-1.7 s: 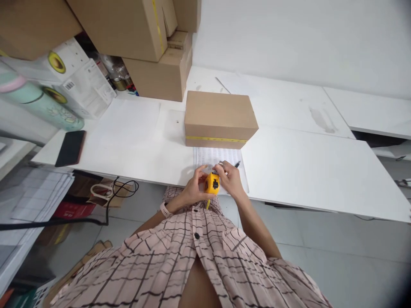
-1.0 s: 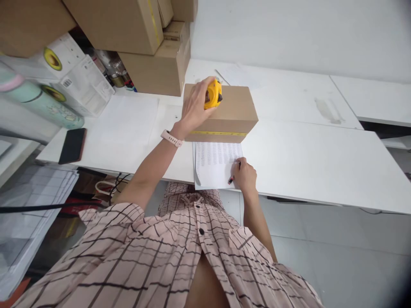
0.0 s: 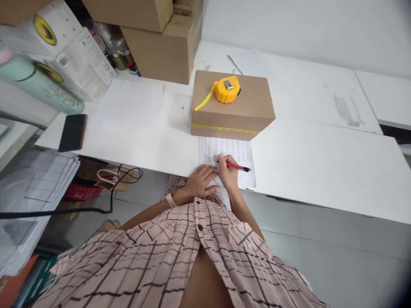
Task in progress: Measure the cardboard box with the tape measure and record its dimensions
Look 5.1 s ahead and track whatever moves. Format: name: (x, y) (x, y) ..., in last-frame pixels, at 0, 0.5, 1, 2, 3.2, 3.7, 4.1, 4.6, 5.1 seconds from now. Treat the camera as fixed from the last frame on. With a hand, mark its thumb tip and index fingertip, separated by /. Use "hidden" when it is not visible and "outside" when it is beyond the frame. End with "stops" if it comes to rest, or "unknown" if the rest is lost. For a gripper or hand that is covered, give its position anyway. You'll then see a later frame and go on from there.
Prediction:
yellow tape measure: (227, 89) (227, 89) (227, 89) (227, 89) (227, 89) (227, 89) (227, 89) (231, 83) (237, 134)
red and black pen: (234, 166) (233, 165) (233, 165) (234, 165) (235, 165) (235, 165) (248, 168) (242, 163) (242, 163)
left hand: (216, 186)/(218, 173) (219, 189)/(218, 173) (219, 189)/(219, 173) (219, 189)/(219, 173) (219, 189)/(218, 174) (219, 189)/(218, 173) (222, 174)/(221, 162) (233, 99)/(232, 76) (247, 135)/(244, 112)
right hand: (219, 156)/(220, 163) (220, 158)/(225, 166) (220, 158)/(224, 166) (221, 158)/(226, 165) (222, 158)/(227, 165) (224, 157)/(228, 165) (249, 165)/(247, 157) (255, 162)/(252, 155) (265, 124)/(251, 138)

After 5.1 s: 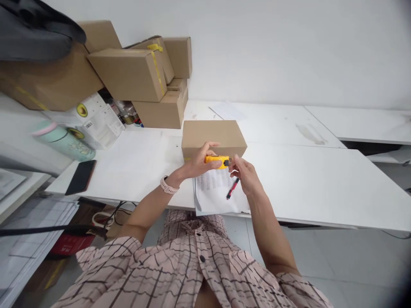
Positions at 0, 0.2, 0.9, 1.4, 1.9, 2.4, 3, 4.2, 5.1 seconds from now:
yellow tape measure: (218, 162) (198, 145) (173, 131) (173, 130) (217, 193) (220, 186) (182, 169) (220, 186) (222, 196)
cardboard box with yellow tape stripe: (213, 141) (213, 141) (213, 141) (213, 141) (213, 141) (213, 141) (213, 141) (215, 136) (215, 133)
left hand: (223, 161)/(220, 146) (199, 143)/(197, 132) (172, 123)/(172, 125) (173, 123)/(172, 125) (221, 192)/(220, 184) (221, 178)/(224, 179) (189, 172)/(185, 161) (225, 188)/(220, 179) (229, 200)/(223, 189)
right hand: (235, 152)/(230, 164) (247, 132)/(245, 146) (236, 129)/(237, 136) (239, 129)/(240, 136) (217, 112)/(215, 120) (214, 117)/(216, 126) (250, 119)/(243, 123) (228, 104)/(228, 115) (222, 105)/(229, 116)

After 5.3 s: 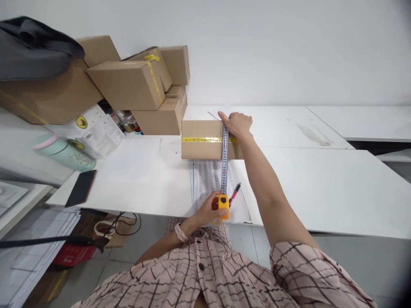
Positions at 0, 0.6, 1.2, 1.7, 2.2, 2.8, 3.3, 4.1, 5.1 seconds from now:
yellow tape measure: (223, 205) (199, 208) (208, 222) (211, 216) (187, 189) stops
red and black pen: (234, 194) (234, 194) (234, 194) (234, 194) (239, 196) (248, 208) (229, 198) (226, 196) (226, 195)
cardboard box with yellow tape stripe: (214, 139) (212, 148) (215, 150) stops
left hand: (228, 211)/(224, 197) (205, 215)/(201, 196) (216, 236)/(216, 207) (215, 233)/(209, 205) (192, 195)/(187, 180) (198, 203)/(192, 180) (218, 228)/(221, 210) (215, 221)/(220, 208) (216, 222)/(219, 208)
right hand: (219, 111)/(227, 123) (228, 119)/(228, 127) (273, 145)/(254, 149) (226, 197)/(229, 208) (238, 197)/(237, 191) (243, 196)/(243, 199) (216, 192)/(219, 193) (215, 193)/(220, 199) (217, 193)/(222, 199)

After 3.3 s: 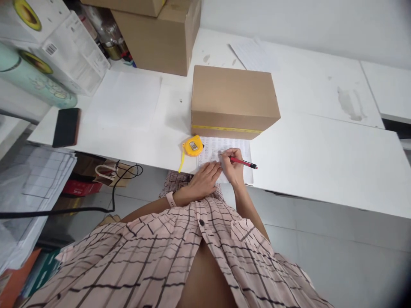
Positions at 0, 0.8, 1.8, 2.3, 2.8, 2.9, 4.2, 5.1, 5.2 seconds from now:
red and black pen: (240, 161) (237, 159) (239, 158) (237, 157) (238, 157) (237, 157) (240, 157) (256, 160) (250, 149)
right hand: (225, 153)/(226, 155) (222, 154)/(227, 161) (224, 154)/(229, 160) (224, 154)/(228, 161) (224, 154)/(229, 160) (224, 154)/(229, 160) (228, 153)/(233, 160) (260, 159)/(258, 149) (262, 157)/(260, 148)

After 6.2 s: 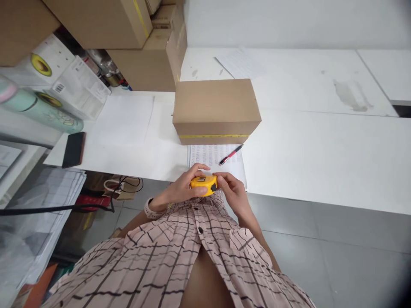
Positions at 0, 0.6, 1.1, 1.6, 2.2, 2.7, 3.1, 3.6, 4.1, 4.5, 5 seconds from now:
yellow tape measure: (204, 185) (158, 99) (161, 97) (166, 98) (214, 159) (217, 157) (174, 146) (163, 128) (200, 145) (199, 163) (203, 160)
cardboard box with yellow tape stripe: (216, 111) (216, 111) (216, 111) (216, 111) (216, 111) (216, 111) (213, 113) (213, 114) (206, 96) (207, 92) (207, 90)
left hand: (208, 190)/(210, 171) (154, 91)/(157, 89) (159, 85)/(163, 89) unknown
right hand: (218, 177)/(213, 177) (265, 81)/(270, 91) (246, 90)/(243, 93) (249, 93)/(256, 99) (215, 69)/(216, 79) (215, 66)/(218, 81) (243, 72)/(240, 81) (248, 82)/(247, 86) (231, 53)/(231, 70) (231, 39)/(231, 67) (223, 41)/(232, 67)

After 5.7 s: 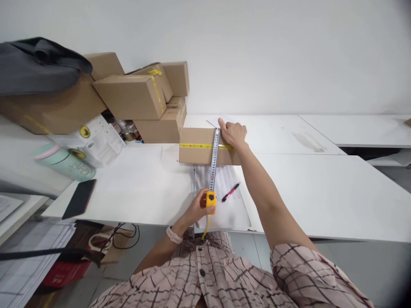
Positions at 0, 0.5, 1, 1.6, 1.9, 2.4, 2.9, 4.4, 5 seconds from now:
yellow tape measure: (210, 201) (207, 213) (210, 209) (201, 143) stops
red and black pen: (231, 192) (231, 192) (231, 192) (231, 195) (238, 197) (250, 207) (229, 203) (233, 200) (234, 200)
cardboard box with yellow tape stripe: (210, 146) (210, 156) stops
left hand: (215, 207)/(210, 192) (213, 225)/(210, 203) (216, 227)/(207, 192) (204, 150)/(202, 137) (205, 157)/(204, 144) (226, 235)/(227, 217) (227, 232)/(228, 213) stops
right hand: (219, 120)/(223, 131) (232, 150)/(226, 149) (231, 179)/(230, 185) (228, 197)/(230, 191) (238, 201)/(234, 197) (255, 211)/(247, 200) (229, 197)/(225, 203) (219, 197)/(226, 204) (219, 197)/(226, 203)

